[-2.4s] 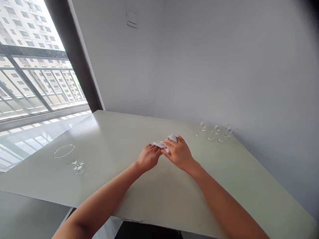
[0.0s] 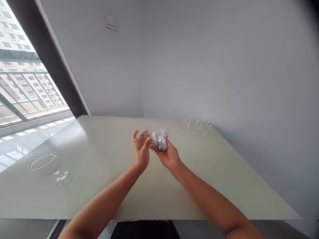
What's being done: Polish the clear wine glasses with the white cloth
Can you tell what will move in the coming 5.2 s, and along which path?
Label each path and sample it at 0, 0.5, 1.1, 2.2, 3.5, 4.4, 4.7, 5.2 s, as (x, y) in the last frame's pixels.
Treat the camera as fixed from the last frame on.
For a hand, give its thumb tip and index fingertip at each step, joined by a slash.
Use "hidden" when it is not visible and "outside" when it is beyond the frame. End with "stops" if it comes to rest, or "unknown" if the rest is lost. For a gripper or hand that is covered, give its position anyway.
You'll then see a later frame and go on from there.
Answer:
white cloth: (160, 139) (153, 161) (154, 165) (151, 164) (159, 142) (152, 137) (154, 152) (151, 160)
clear wine glass: (148, 139) (148, 137) (177, 128) (176, 125) stops
clear wine glass: (50, 169) (50, 169) (50, 169) (50, 169) (62, 162) (144, 147) (149, 149) (144, 143)
left hand: (148, 136)/(141, 131) (149, 136)/(139, 128) (152, 150)/(149, 141) (146, 146)/(145, 141) (74, 159)/(70, 158) (144, 153)/(145, 153) (145, 154)/(147, 148) (139, 148)/(139, 142)
right hand: (166, 137)/(161, 137) (158, 148)/(158, 145) (173, 131)/(172, 132) (157, 158)/(156, 154) (160, 146)/(157, 143) (143, 152)/(140, 148) (153, 137)/(146, 143) (153, 139)/(141, 149)

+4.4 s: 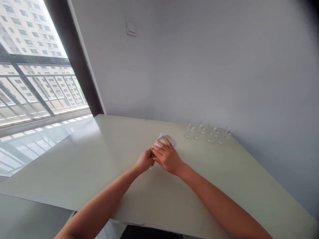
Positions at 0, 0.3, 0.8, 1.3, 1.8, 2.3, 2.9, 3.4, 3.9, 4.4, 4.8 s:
white cloth: (166, 141) (167, 156) (164, 165) (172, 166) (168, 161) (166, 169) (169, 179) (168, 177) (168, 179) (167, 180) (169, 177)
clear wine glass: (158, 150) (162, 153) (157, 146) (156, 144) (157, 146) (164, 154) (169, 163) (168, 162) (169, 161) stops
left hand: (157, 157)/(157, 157) (158, 158)/(159, 151) (152, 150)/(152, 145) (151, 151)/(150, 144) (155, 154)/(152, 145) (161, 162)/(160, 151) (164, 169)/(164, 159) (162, 167)/(165, 159) (161, 163)/(164, 157) (161, 165)/(161, 160) (162, 166)/(162, 158)
right hand: (157, 156)/(153, 151) (167, 141)/(159, 146) (167, 143)/(154, 153) (177, 147)/(176, 152) (165, 148)/(163, 143) (167, 165)/(163, 161) (170, 178)/(168, 175) (169, 174)/(169, 176) (172, 168)/(171, 171) (172, 167)/(171, 169) (172, 165)/(170, 167)

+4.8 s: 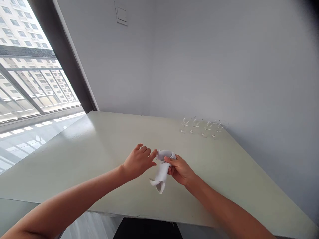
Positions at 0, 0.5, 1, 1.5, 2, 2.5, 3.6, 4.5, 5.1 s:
white cloth: (162, 171) (184, 135) (158, 139) (157, 152) (158, 151) (158, 149) (158, 159) (167, 149) (171, 151)
clear wine glass: (164, 155) (156, 153) (159, 143) (154, 140) (149, 136) (147, 140) (153, 130) (174, 125) (175, 124)
left hand: (156, 161)/(156, 153) (152, 158)/(156, 163) (157, 151)/(155, 148) (157, 145)/(154, 149) (158, 143)/(154, 136) (154, 142)/(154, 143) (161, 136)/(153, 129) (172, 165)/(172, 152) (169, 162)/(173, 161)
right hand: (165, 159)/(164, 161) (177, 153)/(172, 142) (168, 135)/(165, 136) (160, 143)/(154, 147) (164, 143)/(160, 148) (159, 152)/(154, 148) (163, 154)/(163, 157) (171, 132)/(171, 135) (175, 130)/(175, 129)

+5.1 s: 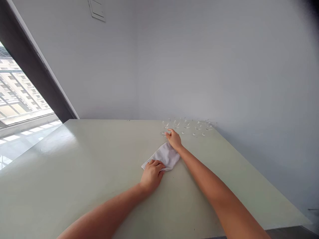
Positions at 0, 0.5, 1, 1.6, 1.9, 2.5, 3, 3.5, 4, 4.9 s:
white cloth: (163, 157) (184, 155) (168, 168) (241, 161) (233, 176) (147, 166) (138, 139) (45, 157) (72, 182) (194, 153)
left hand: (163, 171)/(167, 169) (166, 151)/(173, 153) (136, 157)/(141, 150) (136, 158)/(139, 154) (136, 158)/(140, 153) (147, 163)/(144, 153) (143, 143)/(143, 137) (59, 155)/(56, 152) (80, 191)/(80, 179) (120, 155)/(113, 149)
right hand: (167, 133)/(166, 132) (197, 165)/(190, 160) (159, 193)/(159, 169) (229, 161)/(232, 156) (221, 180)/(226, 171) (155, 160)/(157, 147) (172, 164)/(171, 160) (173, 164)/(172, 162) (181, 161)/(178, 158) (191, 157)/(192, 149)

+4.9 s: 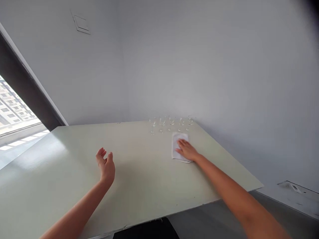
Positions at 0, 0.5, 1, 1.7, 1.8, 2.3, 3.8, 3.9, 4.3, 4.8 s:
white cloth: (181, 147) (210, 172) (166, 193) (163, 184) stops
clear wine glass: (162, 124) (162, 124) (162, 124) (162, 124) (162, 124) (162, 124) (130, 147) (128, 148) (56, 146) (59, 144)
clear wine glass: (153, 125) (153, 125) (153, 125) (153, 125) (153, 125) (151, 125) (62, 138) stops
left hand: (111, 153)/(104, 149) (114, 156)/(109, 152) (120, 159)/(120, 155) (150, 151)/(150, 151) (150, 141)/(149, 138) (152, 130)/(152, 128) (137, 154)/(136, 153) (133, 153)/(133, 153) (67, 146)/(64, 147) (68, 146)/(64, 147)
right hand: (177, 149)/(178, 142) (201, 165)/(208, 166) (175, 180)/(176, 182) (161, 151)/(162, 153) (160, 144)/(159, 145) (159, 128)/(160, 125) (130, 157)/(130, 148) (130, 158)/(129, 148) (160, 151)/(159, 149) (167, 139)/(167, 137)

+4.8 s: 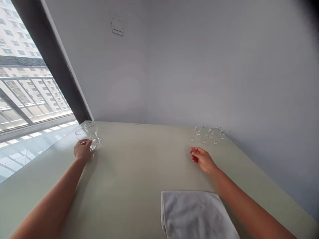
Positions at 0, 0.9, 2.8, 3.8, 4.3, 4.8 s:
clear wine glass: (196, 133) (162, 151) (62, 164) stops
clear wine glass: (209, 135) (209, 135) (202, 137) (57, 173) (53, 175) (48, 178)
left hand: (92, 141)/(89, 142) (149, 162)/(148, 154) (92, 164)/(91, 165) (68, 173)/(68, 173) unknown
right hand: (192, 152)/(192, 149) (157, 160)/(157, 157) (196, 141)/(197, 137) (187, 150)/(186, 148) (220, 143)/(221, 142) unknown

